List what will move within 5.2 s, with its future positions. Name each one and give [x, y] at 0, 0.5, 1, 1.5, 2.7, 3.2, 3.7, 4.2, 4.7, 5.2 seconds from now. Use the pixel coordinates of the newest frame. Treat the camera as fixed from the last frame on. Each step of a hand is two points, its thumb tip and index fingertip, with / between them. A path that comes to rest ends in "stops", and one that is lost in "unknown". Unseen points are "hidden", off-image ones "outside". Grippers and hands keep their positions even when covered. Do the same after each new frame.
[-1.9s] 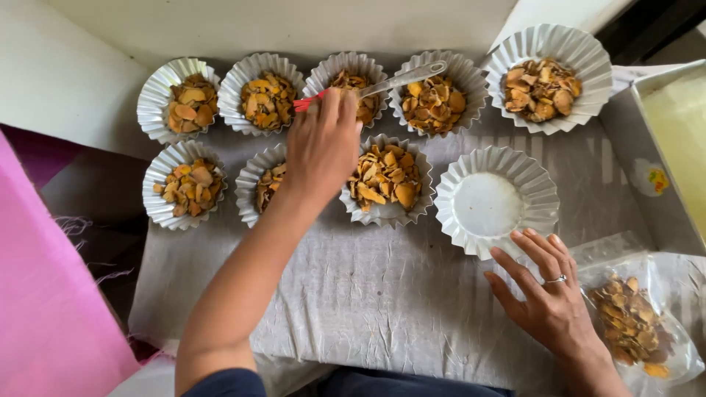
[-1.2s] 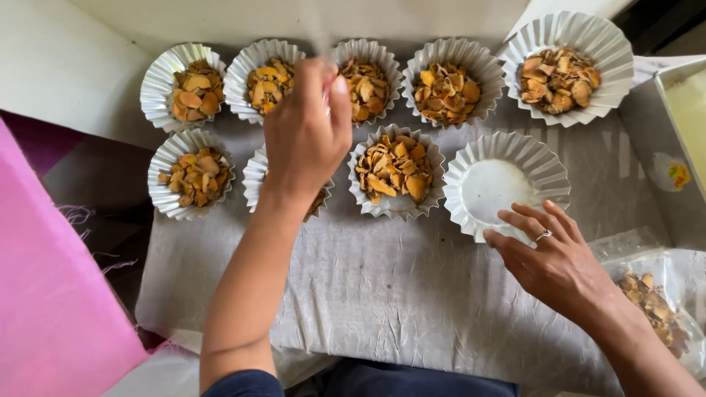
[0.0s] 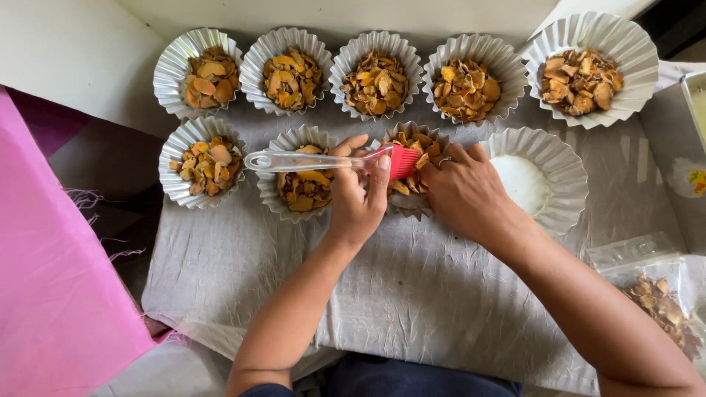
red silicone brush with clear handle: [329, 162] [323, 207] [338, 203] [321, 192] [346, 198] [317, 190] [325, 202] [313, 188] [292, 177] [292, 176]
broad tan dried slice: hidden [441, 164] [482, 167] [541, 197] stops
small orange dried slice: hidden hidden hidden hidden hidden hidden [431, 164] [453, 164] [492, 180] hidden
left hand: [387, 162]/[366, 138] [395, 188]/[368, 163] [397, 179]/[394, 160] [374, 164]/[364, 146] [404, 180]/[398, 161] [375, 162]/[364, 144] [386, 183]/[376, 164] [379, 170]/[373, 156] [362, 163]/[351, 148] [356, 153]/[343, 140]
right hand: [435, 187]/[434, 184] [442, 179]/[445, 149] [499, 180]/[496, 159] [425, 178]/[426, 169] [455, 189]/[449, 170] [435, 182]/[437, 183] [439, 167]/[438, 168] [453, 173]/[458, 168] [503, 203]/[496, 195] [405, 160]/[407, 157]

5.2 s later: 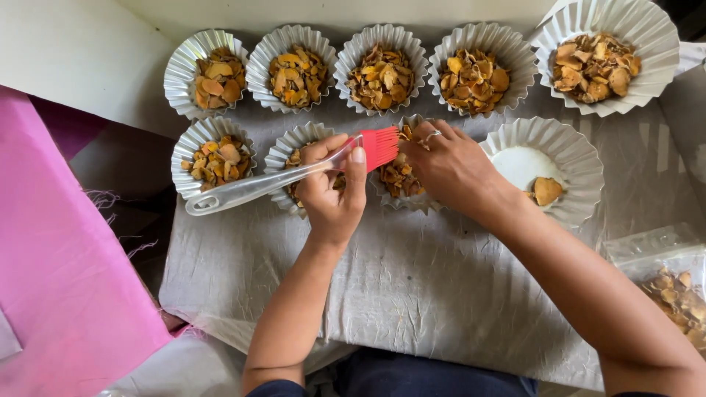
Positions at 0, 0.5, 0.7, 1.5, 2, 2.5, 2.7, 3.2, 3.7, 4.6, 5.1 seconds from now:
red silicone brush with clear handle: [296, 174] [337, 187] [311, 177] [317, 185] [368, 214] [322, 190] [324, 187] [358, 214] [320, 194] [361, 199] [328, 191]
thin brown dried slice: hidden [442, 170] [505, 180] hidden hidden hidden hidden hidden hidden hidden hidden
left hand: [359, 150]/[345, 137] [399, 172]/[392, 156] [372, 157]/[357, 140] [379, 162]/[366, 145] [421, 184]/[416, 172] [378, 162]/[365, 145] [381, 161]/[367, 144] [418, 185]/[406, 170] [378, 170]/[363, 152] [417, 175]/[404, 158] [384, 168]/[368, 149]
right hand: [410, 156]/[411, 153] [444, 176]/[443, 171] [515, 198]/[519, 191] [434, 163]/[434, 153] [459, 175]/[458, 158] [437, 186]/[436, 174] [407, 192]/[419, 184] [448, 162]/[445, 164] [533, 183]/[528, 178] [445, 154]/[447, 125] [525, 170]/[521, 151]

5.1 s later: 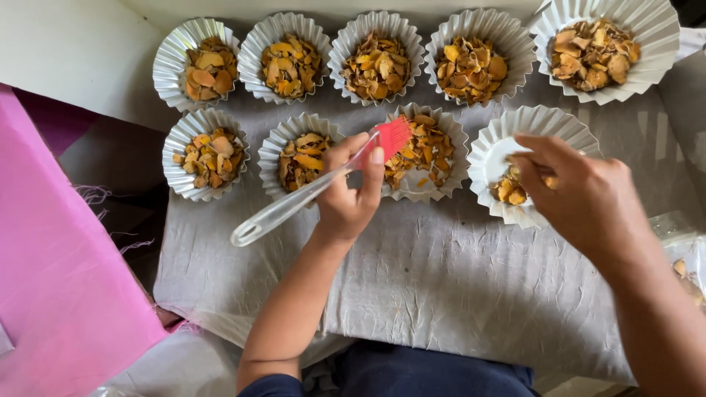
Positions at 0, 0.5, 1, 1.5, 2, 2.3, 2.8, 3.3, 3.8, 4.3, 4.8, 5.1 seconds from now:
red silicone brush with clear handle: [322, 183] [315, 183] [321, 188] [336, 203] [319, 189] [321, 188] [323, 187] [328, 199] [326, 197] [320, 189] [323, 194] [335, 209]
yellow-brown dried slice: hidden hidden hidden hidden hidden hidden hidden [439, 138] [469, 152] hidden hidden hidden
left hand: [379, 159]/[363, 140] [371, 151]/[356, 134] [381, 166]/[367, 147] [394, 169]/[387, 152] [371, 155]/[357, 139] [374, 154]/[359, 136] [377, 155]/[362, 137] [391, 177]/[376, 158] [385, 167]/[377, 145] [376, 155]/[362, 136] [382, 169]/[370, 148] [412, 169]/[404, 153]
right hand: [523, 160]/[519, 141] [420, 137]/[415, 136] [427, 141]/[426, 134] [472, 145]/[472, 138] [434, 129]/[438, 123] [424, 137]/[435, 131] [432, 132]/[431, 124] [441, 140]/[445, 139] [483, 158]/[486, 153] [399, 165]/[398, 155] [437, 153]/[432, 138] [449, 154]/[446, 138]

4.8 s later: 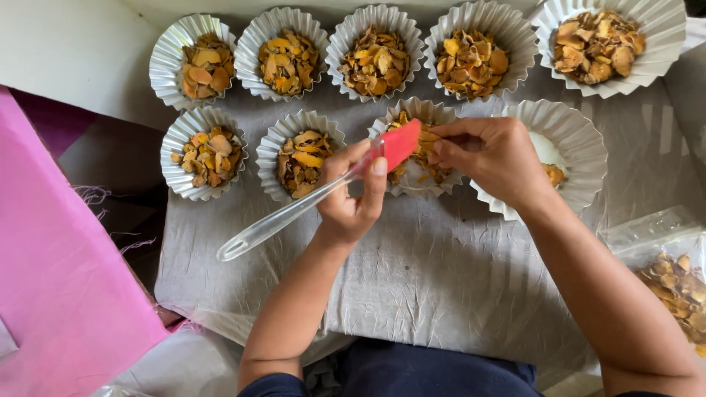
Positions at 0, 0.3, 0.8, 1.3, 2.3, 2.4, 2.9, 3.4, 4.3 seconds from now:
red silicone brush with clear handle: [321, 193] [334, 208] [321, 194] [317, 191] [317, 188] [315, 190] [337, 179] [320, 176] [325, 177]
orange dried slice: [428, 137] [438, 138] [503, 175] [503, 175] hidden hidden hidden hidden hidden
left hand: [380, 166]/[368, 145] [411, 166]/[403, 150] [378, 162]/[361, 140] [373, 151]/[357, 133] [374, 153]/[360, 133] [375, 159]/[362, 139] [394, 161]/[390, 145] [380, 159]/[368, 140] [381, 151]/[372, 133]
right hand: [437, 149]/[432, 134] [448, 150]/[445, 134] [526, 158]/[533, 138] [404, 168]/[407, 158] [420, 151]/[417, 140] [422, 150]/[423, 134] [427, 154]/[430, 137] [518, 167]/[512, 153] [429, 147]/[426, 140]

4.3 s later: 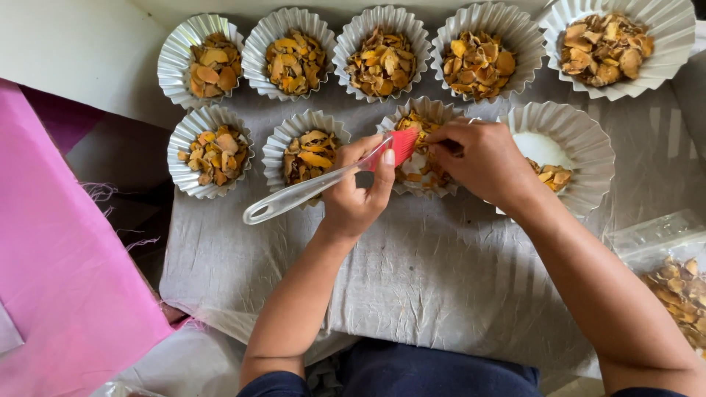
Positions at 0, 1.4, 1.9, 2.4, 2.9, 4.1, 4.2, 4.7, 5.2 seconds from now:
red silicone brush with clear handle: [332, 178] [324, 177] [347, 198] [343, 193] [338, 190] [373, 195] [352, 188] [334, 186] [340, 187]
left hand: [388, 151]/[380, 134] [382, 150]/[370, 132] [401, 162]/[392, 146] [397, 164]/[381, 144] [391, 153]/[381, 136] [426, 173]/[418, 154] [408, 171]/[400, 151] [390, 157]/[378, 139] [396, 160]/[384, 141]
right hand: [435, 148]/[432, 141] [438, 149]/[443, 149] [448, 149]/[446, 138] [538, 169]/[555, 193] [433, 171]/[432, 170] [463, 147]/[455, 138] [481, 148]/[465, 147] [450, 160]/[445, 142] [443, 150]/[443, 145]

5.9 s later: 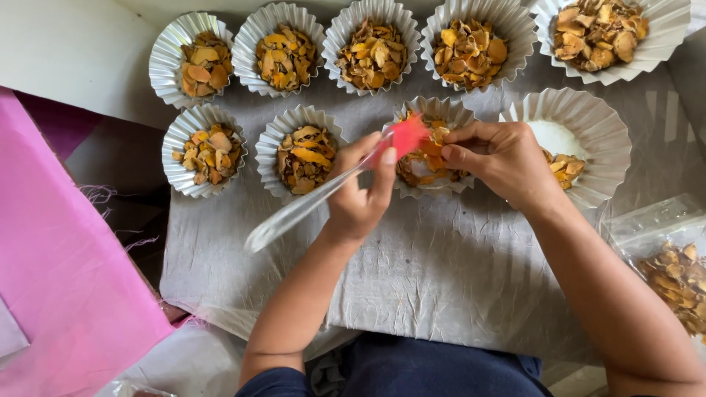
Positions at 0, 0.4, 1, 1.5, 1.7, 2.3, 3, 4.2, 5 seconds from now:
red silicone brush with clear handle: [336, 184] [329, 179] [316, 175] [318, 173] [321, 175] [344, 185] [323, 174] [321, 168] [329, 179]
pinch of orange dried slices: [437, 149] [475, 131] hidden hidden hidden hidden hidden hidden hidden
left hand: [391, 156]/[381, 136] [387, 159]/[374, 138] [374, 144]/[361, 126] [373, 144]/[359, 125] [378, 147]/[365, 129] [407, 168]/[392, 147] [382, 156]/[366, 135] [378, 145]/[364, 126] [391, 159]/[380, 138]
right hand: [442, 153]/[444, 142] [493, 142]/[487, 131] [409, 163]/[411, 135] [427, 159]/[426, 151] [434, 153]/[429, 140] [449, 126]/[439, 119] [533, 158]/[532, 148] [429, 171]/[426, 148] [444, 135]/[441, 129]

